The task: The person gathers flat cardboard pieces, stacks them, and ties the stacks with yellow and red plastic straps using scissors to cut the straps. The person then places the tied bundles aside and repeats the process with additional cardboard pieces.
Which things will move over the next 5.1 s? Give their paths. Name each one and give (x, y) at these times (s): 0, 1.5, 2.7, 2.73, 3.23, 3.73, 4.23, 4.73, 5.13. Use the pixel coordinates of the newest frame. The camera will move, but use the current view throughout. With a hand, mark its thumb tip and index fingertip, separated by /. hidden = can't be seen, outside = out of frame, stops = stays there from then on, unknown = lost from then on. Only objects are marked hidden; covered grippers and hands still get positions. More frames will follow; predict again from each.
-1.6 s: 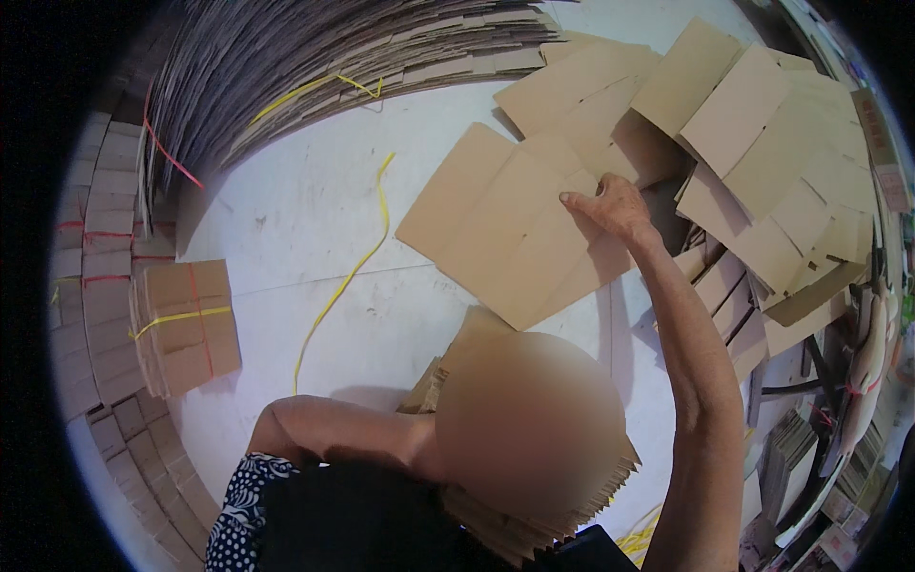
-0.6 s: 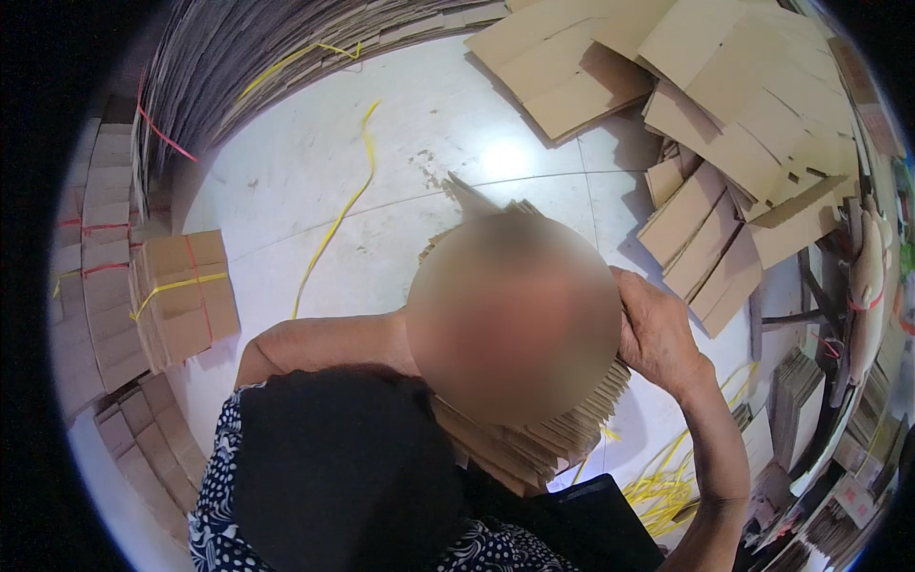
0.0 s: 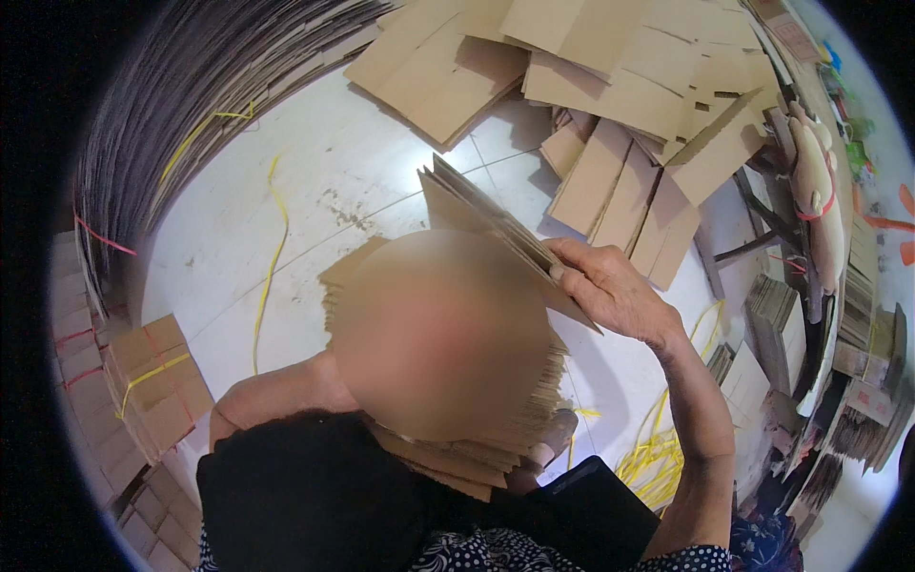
flat brown slotted cardboard pieces: (500, 236) (456, 261) (456, 261) (456, 261) (456, 261) (456, 261) hidden hidden hidden
bunch of flattened cardboard boxes: (550, 17) (550, 17) (562, 207) (560, 208) (551, 233) (457, 205) (508, 212) (530, 188) (548, 186)
left hand: (467, 342)/(479, 318) (476, 352)/(478, 301) (472, 354)/(477, 307) (470, 354)/(475, 308) (470, 351)/(474, 312) (470, 341)/(465, 304) (448, 295)/(443, 223) (447, 314)/(450, 272) (447, 322)/(456, 281)
right hand: (564, 273)/(551, 253) outside (590, 169)/(577, 157) (592, 174)/(579, 162) (626, 243)/(613, 214) (507, 219)/(480, 153) (559, 245)/(542, 165) (601, 212)/(607, 144) (695, 197)/(676, 169)

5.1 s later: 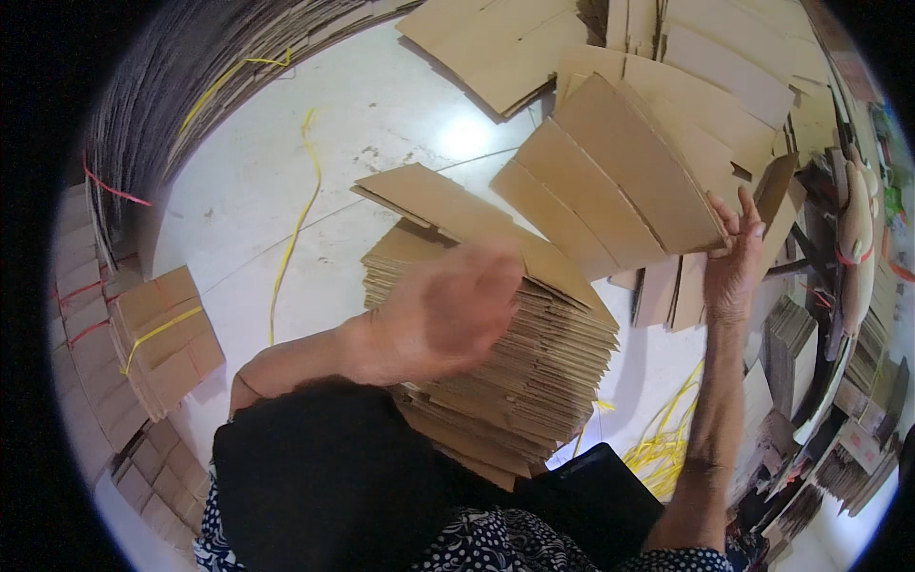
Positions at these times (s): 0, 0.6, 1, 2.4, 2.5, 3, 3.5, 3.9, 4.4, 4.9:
bunch of flattened cardboard boxes: (608, 179) (608, 169) (503, 174) (508, 244) stops
bunch of slotted cardboard sheets: (686, 129) (686, 129) (686, 129) (635, 175) (631, 183) (616, 202) (626, 158) (599, 211) (632, 162) (520, 176)
left hand: (498, 312)/(516, 273) (498, 311)/(508, 280) (513, 311)/(514, 272) (513, 327)/(524, 267) (514, 326)/(523, 266) (522, 320)/(516, 283) (512, 331)/(523, 274) (508, 326)/(521, 273) (504, 319)/(520, 265) (513, 318)/(529, 267)
right hand: (753, 223)/(737, 188) (637, 244)/(656, 221) (557, 195)/(534, 124) (685, 165)/(703, 121) (678, 170)/(691, 123) (650, 187)/(649, 160) (651, 114)/(661, 96) (655, 215)/(658, 167) (689, 233)/(681, 183) (578, 204)/(552, 152)

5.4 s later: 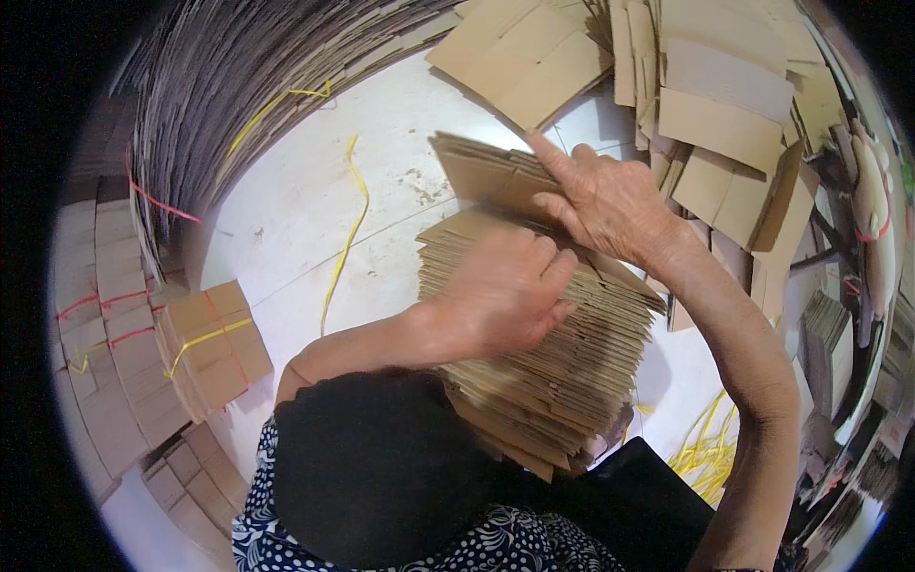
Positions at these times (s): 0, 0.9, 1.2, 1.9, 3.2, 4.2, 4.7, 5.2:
bunch of slotted cardboard sheets: (522, 189) (535, 238) (529, 227) stops
wide creased cardboard sheets: (725, 74) (725, 74) (725, 74) (706, 84) (752, 1) (752, 1) hidden hidden
left hand: (563, 301)/(554, 274) (564, 269)/(572, 212) (559, 287)/(561, 237) (552, 303)/(554, 251) (542, 295)/(557, 226) (565, 300)/(567, 240) (575, 299)/(579, 244) (597, 282)/(585, 223)
right hand: (554, 199)/(544, 128) (557, 260)/(551, 229) (687, 197)/(702, 155) (748, 93)/(754, 86) (565, 188)/(557, 173) (547, 4)/(577, 1) (562, 29)/(573, 25) (584, 32)/(599, 21)

